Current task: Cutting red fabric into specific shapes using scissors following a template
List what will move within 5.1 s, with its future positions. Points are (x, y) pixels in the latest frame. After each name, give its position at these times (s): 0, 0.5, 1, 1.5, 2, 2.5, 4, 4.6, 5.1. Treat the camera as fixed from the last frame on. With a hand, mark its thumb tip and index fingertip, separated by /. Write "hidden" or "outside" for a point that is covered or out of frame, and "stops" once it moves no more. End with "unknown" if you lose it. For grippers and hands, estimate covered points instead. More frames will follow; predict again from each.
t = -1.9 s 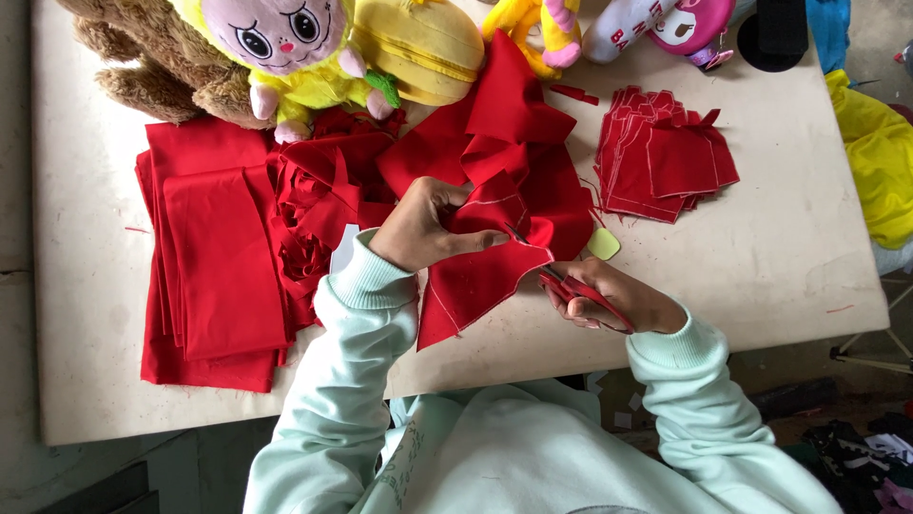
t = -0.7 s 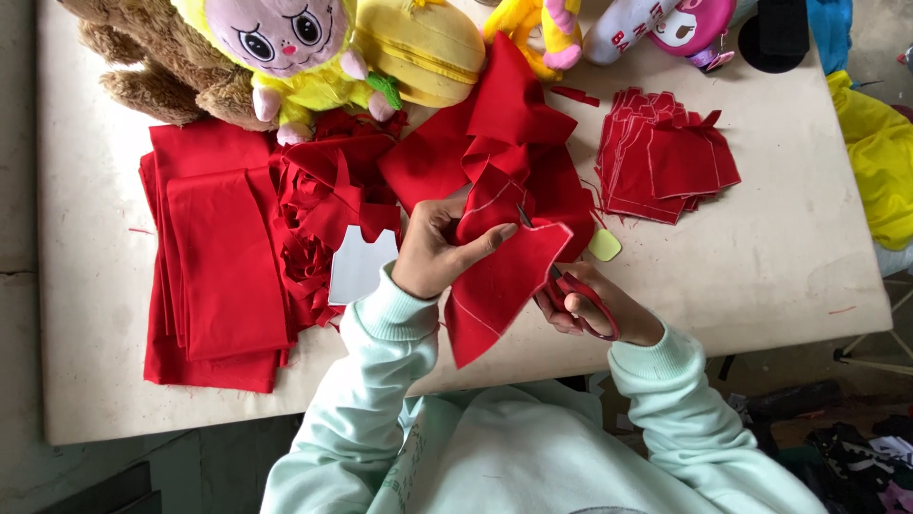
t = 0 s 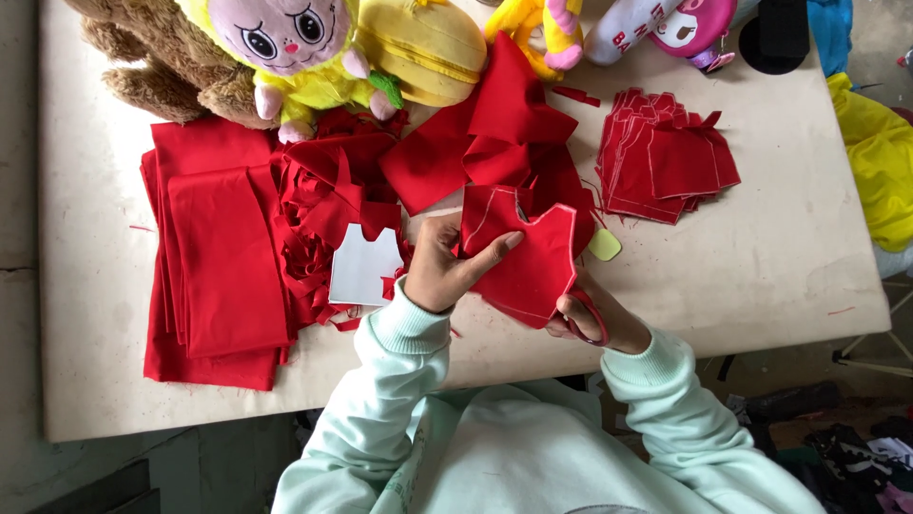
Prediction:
chalk-outlined red fabric piece: (521, 253) (517, 254) (513, 264) (516, 267) stops
left hand: (520, 237)/(498, 247) (507, 221)/(495, 232) (501, 227)/(490, 240) (505, 235)/(496, 238) (496, 238)/(486, 242) (500, 240)/(489, 246) (492, 233)/(485, 251) (495, 236)/(491, 249) (493, 226)/(491, 246)
right hand: (559, 295)/(540, 294) (547, 298)/(542, 303) (547, 305)/(545, 313) (547, 308)/(546, 320) (559, 321)/(543, 316) (551, 312)/(535, 312) (536, 309)/(523, 315) (535, 302)/(529, 310) (531, 302)/(529, 315)

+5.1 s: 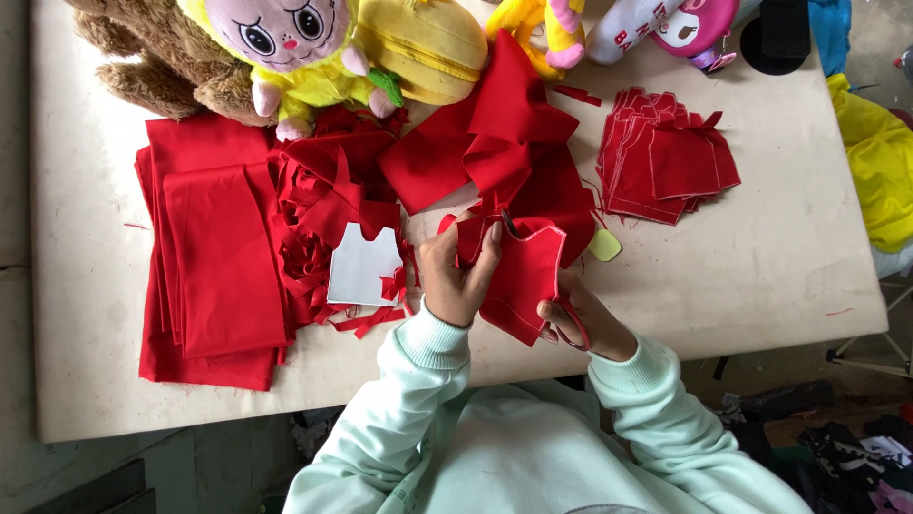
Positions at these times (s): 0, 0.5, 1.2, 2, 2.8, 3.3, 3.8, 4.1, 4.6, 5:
red-handled scissors: (558, 297) (557, 297) (558, 296) (564, 292) (565, 276) stops
left hand: (495, 228)/(492, 247) (498, 228)/(493, 245) (499, 234)/(494, 248) (498, 231)/(493, 243) (501, 245)/(491, 254) (504, 251)/(500, 249) (502, 250)/(502, 243) (504, 244)/(498, 251) (502, 242)/(491, 258) (496, 243)/(487, 253)
right hand: (533, 304)/(530, 316) (530, 300)/(534, 316) (539, 316)/(525, 292) (546, 295)/(534, 303) (577, 318)/(569, 306) (560, 313)/(561, 306) (560, 313)/(562, 306) (562, 312)/(568, 305) (558, 303)/(574, 301) (562, 314)/(569, 307)

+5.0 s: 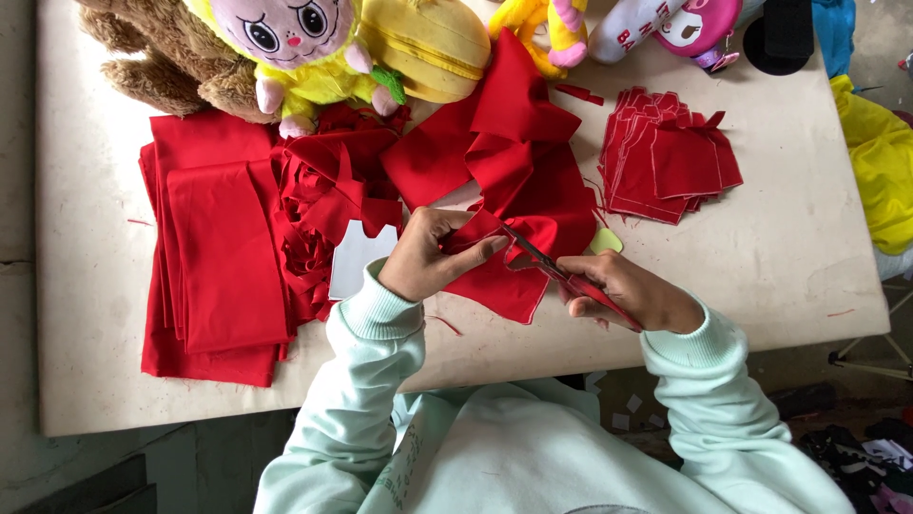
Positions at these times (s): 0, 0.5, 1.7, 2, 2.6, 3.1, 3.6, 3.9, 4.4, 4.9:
red-handled scissors: (561, 273) (560, 275) (542, 244) (545, 242) (558, 236) (541, 246) (542, 270) (545, 271) stops
chalk-outlined red fabric piece: (496, 271) (502, 276) (494, 209) (495, 199) (487, 166) (487, 192) (488, 196) (487, 202) (463, 201) (461, 202)
left hand: (496, 241)/(487, 252) (506, 250)/(502, 256) (505, 293)/(476, 252) (507, 289)/(473, 234) (507, 283)/(455, 232) (477, 253)/(461, 215) (448, 227)/(410, 192) (448, 208)/(428, 173) (475, 216)/(446, 191) (475, 220)/(451, 192)
right hand: (561, 313)/(568, 307) (554, 312)/(560, 307) (530, 249)/(534, 281) (538, 253)/(530, 279) (553, 241)/(535, 267) (540, 257)/(527, 283) (541, 303)/(530, 305) (542, 307)/(539, 304) (550, 308)/(531, 309) (561, 308)/(541, 302)

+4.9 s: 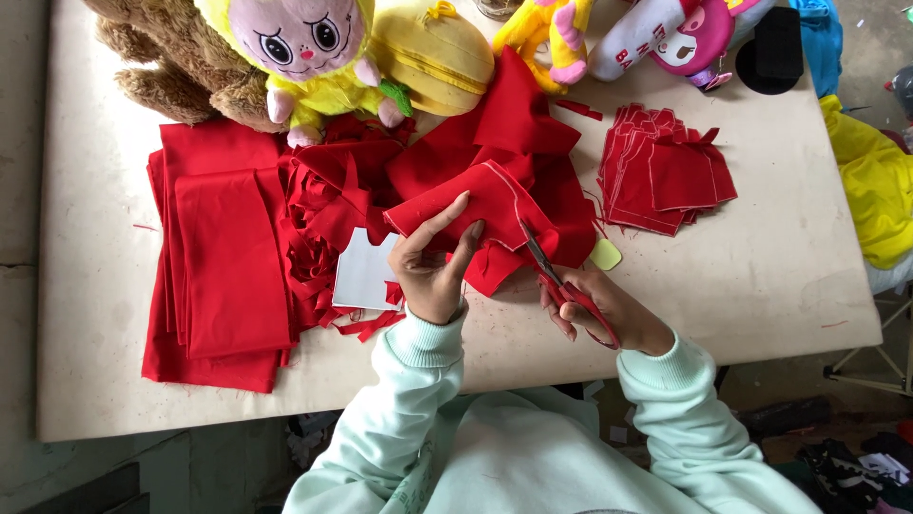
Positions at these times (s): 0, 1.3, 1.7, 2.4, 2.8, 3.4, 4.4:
left hand: (481, 226)/(459, 198) (480, 226)/(458, 198) (478, 225)/(455, 197) (488, 231)/(466, 203) (483, 229)/(463, 202) (494, 234)/(472, 205) (502, 234)/(466, 196)

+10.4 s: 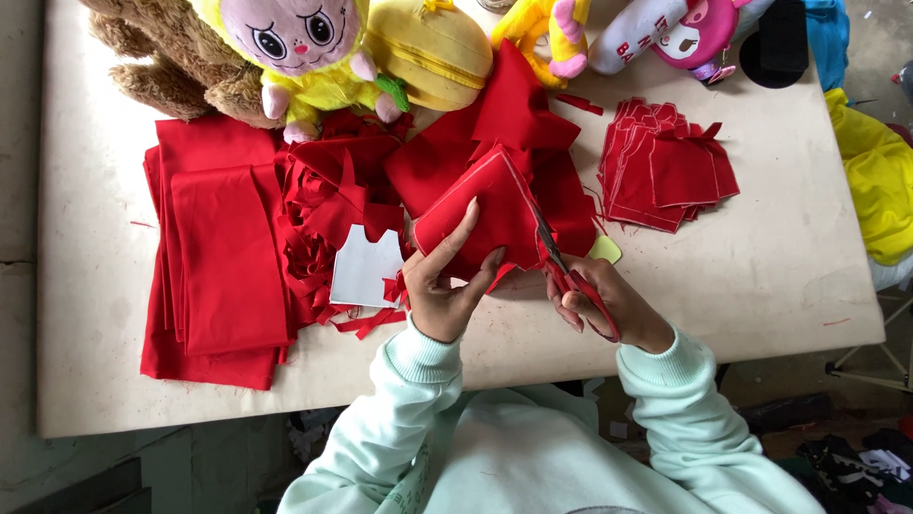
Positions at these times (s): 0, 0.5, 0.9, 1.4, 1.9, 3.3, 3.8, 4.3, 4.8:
right hand: (563, 301)/(551, 300) (559, 298)/(556, 301) (559, 300)/(552, 304) (570, 302)/(553, 303) (566, 300)/(557, 301) (567, 298)/(550, 299) (566, 294)/(554, 299) (560, 291)/(555, 300) (556, 284)/(562, 310)

